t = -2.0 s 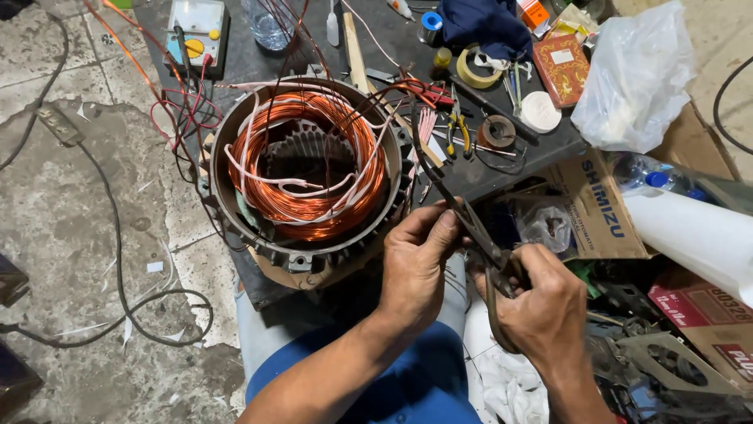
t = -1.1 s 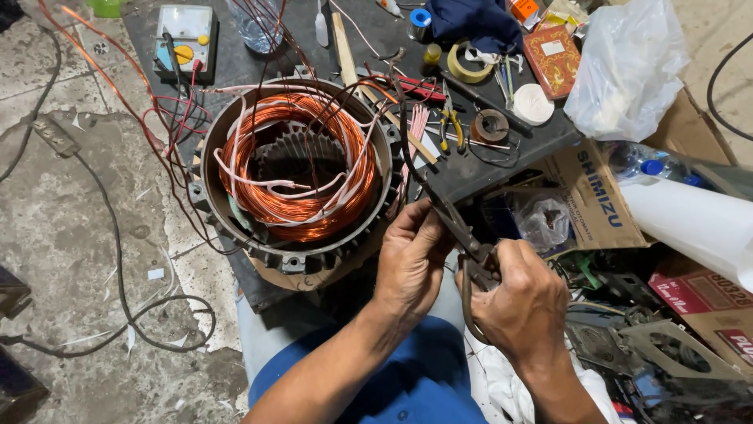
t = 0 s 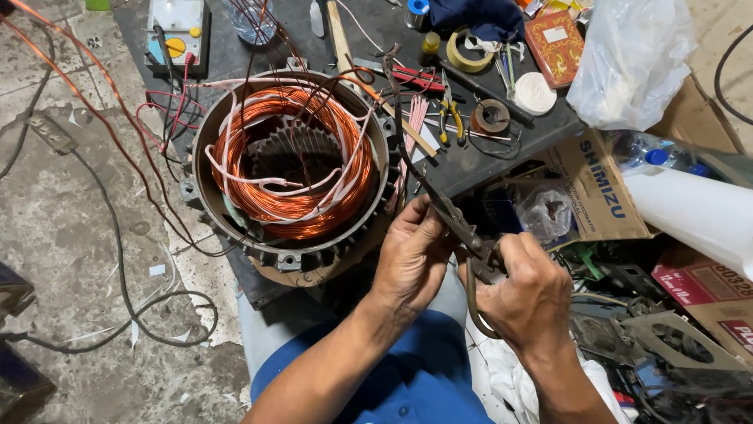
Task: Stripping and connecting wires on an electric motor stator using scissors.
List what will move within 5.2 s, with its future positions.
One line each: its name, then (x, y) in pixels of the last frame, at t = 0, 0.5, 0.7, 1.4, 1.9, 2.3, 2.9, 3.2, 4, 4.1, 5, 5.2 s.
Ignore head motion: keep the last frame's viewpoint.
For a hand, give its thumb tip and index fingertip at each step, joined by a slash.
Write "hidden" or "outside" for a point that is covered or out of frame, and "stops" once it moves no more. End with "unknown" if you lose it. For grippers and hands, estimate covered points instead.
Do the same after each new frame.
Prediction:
dark sleeved wire piece: (418, 177) (417, 176) (426, 174) (423, 175) (429, 176) (424, 178) (437, 177) (435, 179) (448, 182) (448, 181) (442, 178) (428, 188)
left hand: (439, 214)/(438, 200) (436, 207)/(435, 197) (447, 211)/(449, 203) (444, 211)/(446, 209) (458, 216)/(452, 215) (438, 209)/(441, 205) (441, 211)/(441, 211) (445, 214)/(443, 214) (452, 220)/(452, 221) (452, 220)/(451, 221) (443, 218)/(446, 221) (448, 226)/(452, 226)
right hand: (456, 261)/(508, 273) (455, 257)/(498, 270) (452, 249)/(498, 265) (452, 252)/(494, 267) (455, 251)/(492, 263) (467, 257)/(492, 259) (444, 252)/(488, 259) (451, 255)/(482, 265) (463, 246)/(482, 259) (466, 251)/(487, 260) (459, 246)/(480, 258) (482, 249)/(496, 256)

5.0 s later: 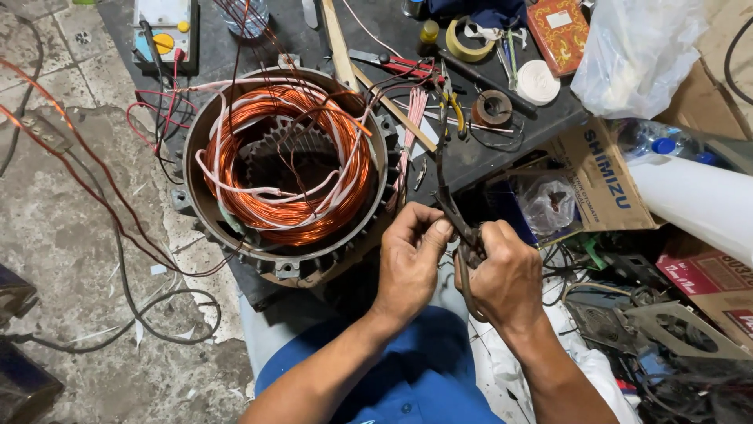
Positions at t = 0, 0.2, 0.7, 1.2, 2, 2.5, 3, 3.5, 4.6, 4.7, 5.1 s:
dark sleeved wire piece: (441, 177) (427, 188) (433, 184) (434, 184) (421, 190) (424, 194) (422, 194) (433, 194) (438, 193) stops
left hand: (443, 218)/(446, 220) (449, 227)/(453, 227) (454, 221)/(460, 224) (450, 226)/(454, 228) (457, 233)/(453, 230) (457, 236)/(452, 239) (450, 235)/(444, 237) (457, 239)/(450, 242) (456, 236)/(456, 240) stops
right hand: (460, 245)/(482, 257) (484, 247)/(498, 254) (458, 252)/(486, 246) (451, 244)/(484, 256) (468, 257)/(488, 258) (470, 256)/(489, 258) (461, 252)/(492, 263) (455, 260)/(491, 270) (464, 255)/(485, 263) (454, 255)/(484, 265) (459, 249)/(482, 261)

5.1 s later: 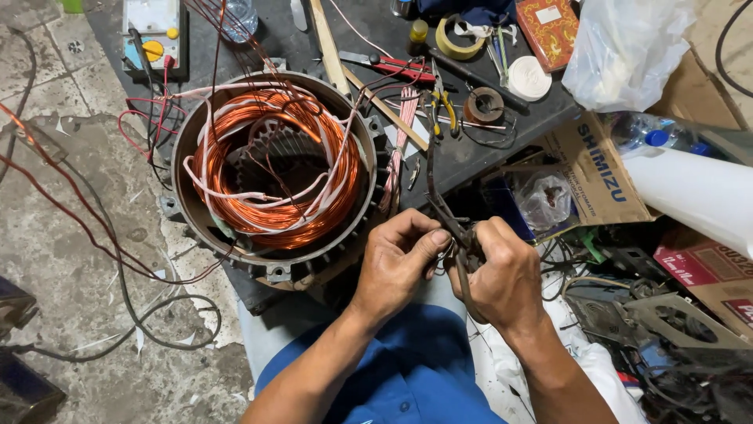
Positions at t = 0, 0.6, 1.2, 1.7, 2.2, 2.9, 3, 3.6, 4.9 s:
large metal scissors: (466, 245) (469, 241) (481, 245) (493, 239) (488, 240) (493, 235) (490, 235) (482, 234) (541, 216)
dark sleeved wire piece: (432, 192) (445, 194) (430, 203) (452, 210) (457, 209) (460, 208) (458, 210) (460, 205) (469, 232)
left hand: (445, 231)/(445, 234) (458, 236)/(454, 243) (433, 225)/(439, 232) (444, 222)/(457, 227) (458, 235)/(458, 225) (449, 233)/(450, 220) (449, 232)/(450, 218) (451, 231)/(455, 229) (450, 247)/(451, 241)
right hand: (452, 247)/(476, 258) (450, 237)/(476, 250) (457, 256)/(455, 249) (448, 248)/(451, 246) (456, 243)/(460, 248) (462, 236)/(461, 232) (459, 237)/(462, 226) (463, 223)/(467, 219) (487, 216)/(486, 216)

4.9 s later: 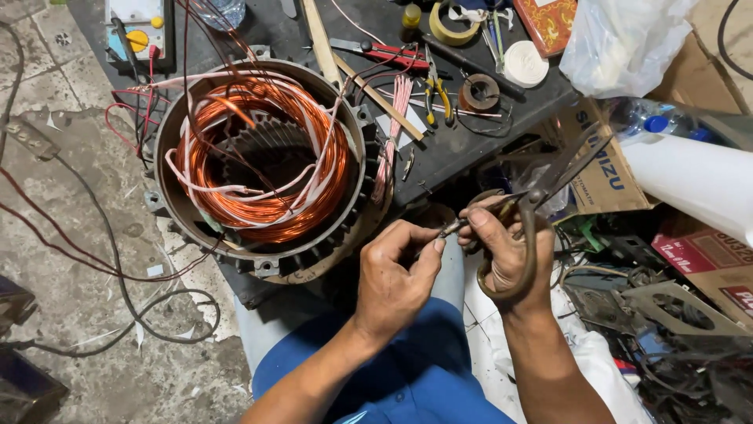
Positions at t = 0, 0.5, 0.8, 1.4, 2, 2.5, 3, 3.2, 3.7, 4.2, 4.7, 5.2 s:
large metal scissors: (532, 206) (525, 212) (516, 201) (515, 211) (509, 202) (517, 196) (518, 239) (524, 218) (532, 192) (520, 185) (496, 206) (493, 209)
dark sleeved wire piece: (459, 224) (452, 233) (449, 231) (450, 218) (441, 206) (448, 219) (456, 225) (454, 218) (456, 216) (457, 217) (454, 217) (446, 236)
left hand: (439, 239)/(440, 233) (440, 241)/(441, 235) (430, 238)/(436, 241) (435, 242)/(433, 232) (424, 221)/(439, 219) (437, 224)/(438, 214) (427, 212)/(435, 218) (424, 213)/(441, 220) (437, 228)/(442, 218) (438, 230)/(448, 218) (441, 237)/(441, 229) (432, 253)/(438, 250)
right hand: (476, 207)/(476, 207) (467, 215)/(461, 228) (464, 213)/(460, 219) (457, 219)/(467, 219) (439, 205)/(451, 197) (451, 210)/(460, 201) (450, 223)/(465, 220) (457, 214)/(469, 209) (471, 200)/(475, 195) (460, 192)/(460, 197) (443, 217)/(452, 216) (445, 227)/(449, 233)

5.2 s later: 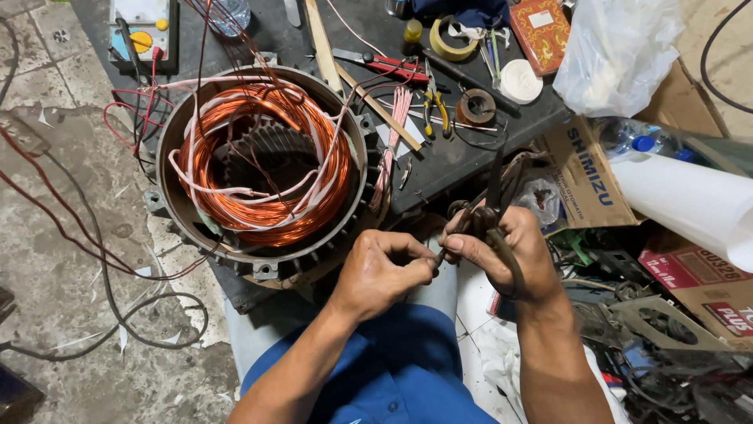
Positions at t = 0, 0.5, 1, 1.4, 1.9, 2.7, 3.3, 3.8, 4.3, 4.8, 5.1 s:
large metal scissors: (492, 220) (514, 198) (498, 203) (496, 230) (473, 240) (465, 236) (477, 218) (503, 201) (574, 161) (524, 179) (524, 183)
dark sleeved wire piece: (445, 245) (452, 234) (455, 239) (433, 198) (454, 202) (437, 194) (438, 210) (453, 224) (459, 195) (461, 213) (460, 219)
left hand: (430, 262)/(436, 259) (441, 256)/(440, 242) (445, 247)/(449, 245) (428, 212)/(431, 206) (442, 211)/(444, 210) (431, 204)/(434, 201) (421, 205)/(433, 191) (450, 228)/(451, 211) (418, 226)/(437, 236) (451, 221)/(458, 207) (453, 222)/(453, 230)
right hand: (444, 236)/(448, 242) (457, 217)/(461, 211) (469, 217)/(462, 218) (472, 237)/(469, 230) (443, 255)/(472, 250) (438, 235)/(471, 256) (453, 227)/(472, 249) (452, 216)/(461, 205) (527, 165)/(523, 173) (463, 209)/(473, 195) (463, 211)/(476, 198)

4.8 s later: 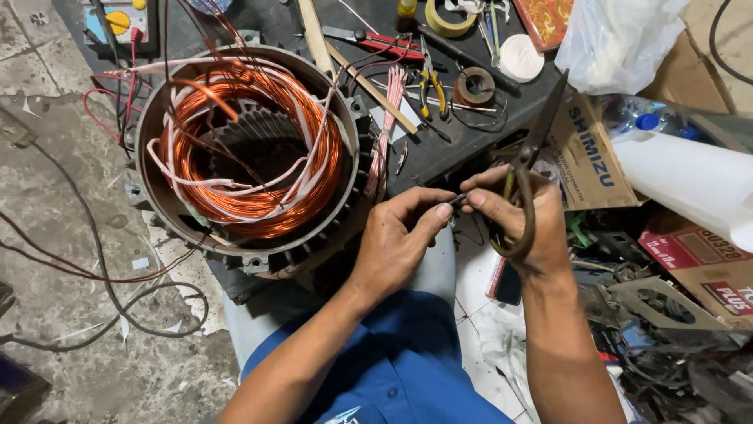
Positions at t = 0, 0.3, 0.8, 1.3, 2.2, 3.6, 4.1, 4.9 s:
large metal scissors: (524, 163) (524, 166) (518, 180) (525, 183) (505, 208) (496, 206) (581, 173) (510, 166)
dark sleeved wire piece: (458, 199) (457, 205) (455, 209) (460, 205) (463, 213) (457, 227) (462, 229) (442, 210)
left hand: (447, 208)/(455, 193) (450, 209)/(450, 217) (447, 217)/(452, 218) (454, 209)/(453, 211) (457, 220)/(456, 213) (460, 226)/(461, 237) (452, 232)/(453, 245) (434, 221)/(442, 215)
right hand: (460, 195)/(471, 180) (460, 196)/(473, 183) (459, 198)/(473, 187) (464, 202)/(475, 188) (475, 212)/(479, 207) (455, 219)/(458, 226) (540, 165)/(543, 179) (479, 174)/(492, 162)

